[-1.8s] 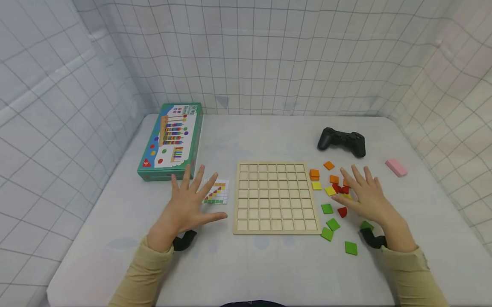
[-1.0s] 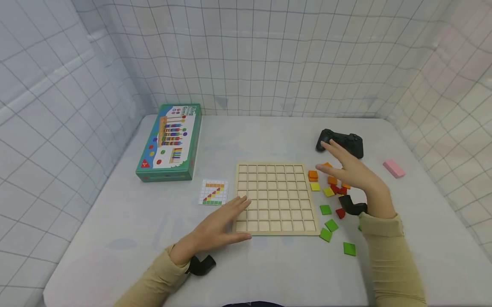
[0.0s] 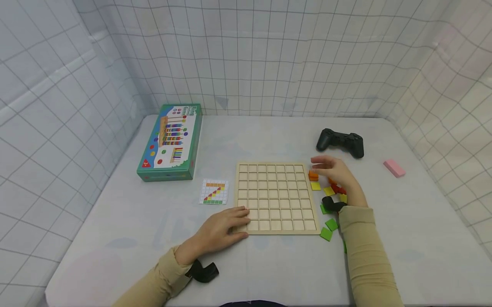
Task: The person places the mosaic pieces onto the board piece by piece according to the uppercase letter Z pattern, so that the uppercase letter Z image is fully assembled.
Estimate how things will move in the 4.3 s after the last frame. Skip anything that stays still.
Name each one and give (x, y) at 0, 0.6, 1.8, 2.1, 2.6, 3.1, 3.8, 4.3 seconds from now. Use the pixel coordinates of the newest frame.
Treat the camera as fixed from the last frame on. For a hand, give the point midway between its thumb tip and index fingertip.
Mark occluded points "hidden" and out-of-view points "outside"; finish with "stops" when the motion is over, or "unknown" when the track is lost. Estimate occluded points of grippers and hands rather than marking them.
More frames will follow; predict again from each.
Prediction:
orange square tile: (313, 174) (314, 173) (285, 169) (261, 170) (253, 176) stops
right hand: (304, 165) (304, 170) (277, 167) (253, 167) (244, 171) (250, 165) (297, 154) (306, 162)

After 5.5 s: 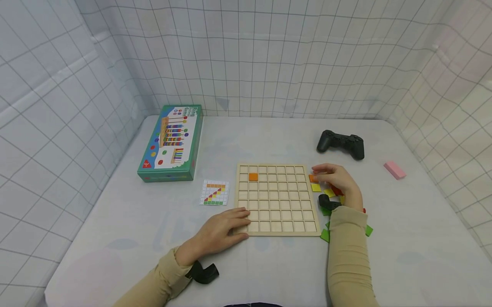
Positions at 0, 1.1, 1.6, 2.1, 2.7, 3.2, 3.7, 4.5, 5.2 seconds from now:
orange square tile: (314, 178) (316, 174) (305, 163) (273, 169) (263, 176) stops
right hand: (305, 173) (306, 173) (299, 161) (267, 163) (256, 171) (272, 159) (302, 151) (320, 157) (321, 162)

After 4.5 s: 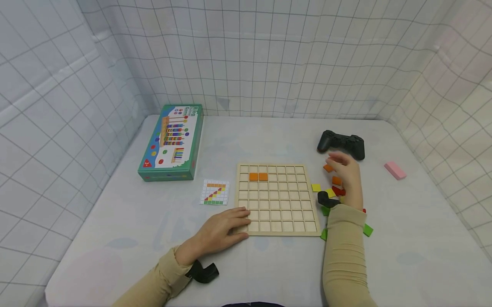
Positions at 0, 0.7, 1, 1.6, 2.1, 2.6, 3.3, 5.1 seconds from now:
orange square tile: (328, 168) (328, 167) (328, 167) (329, 167) (306, 161) (277, 169) (273, 177) (272, 177)
right hand: (320, 157) (322, 162) (322, 165) (320, 165) (300, 157) (271, 163) (267, 170) (329, 164)

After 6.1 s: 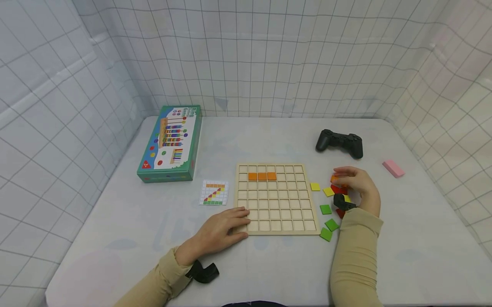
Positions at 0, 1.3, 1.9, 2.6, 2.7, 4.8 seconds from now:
orange square tile: (335, 179) (293, 172) (281, 175) stops
right hand: (325, 175) (284, 167) (270, 171) (277, 169) (284, 165) (337, 170)

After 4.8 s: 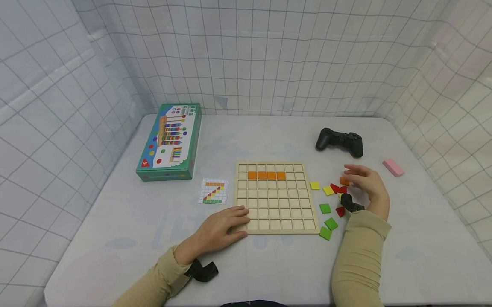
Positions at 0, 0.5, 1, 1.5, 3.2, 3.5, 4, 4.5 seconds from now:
orange square tile: (344, 182) (344, 181) (344, 181) (344, 182) (290, 176) stops
right hand: (337, 170) (335, 174) (335, 176) (337, 179) (283, 172) (288, 164) (318, 159) (324, 178)

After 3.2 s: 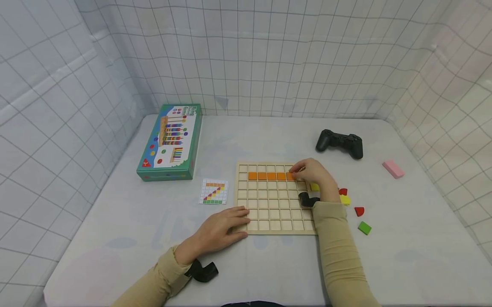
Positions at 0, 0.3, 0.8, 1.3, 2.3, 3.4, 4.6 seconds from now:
yellow square tile: (328, 191) (328, 191) (328, 191) (328, 191) (328, 191) (322, 187) (292, 184)
right hand: (283, 173) (288, 165) (318, 160) (324, 179) (320, 189) (313, 186) (289, 178)

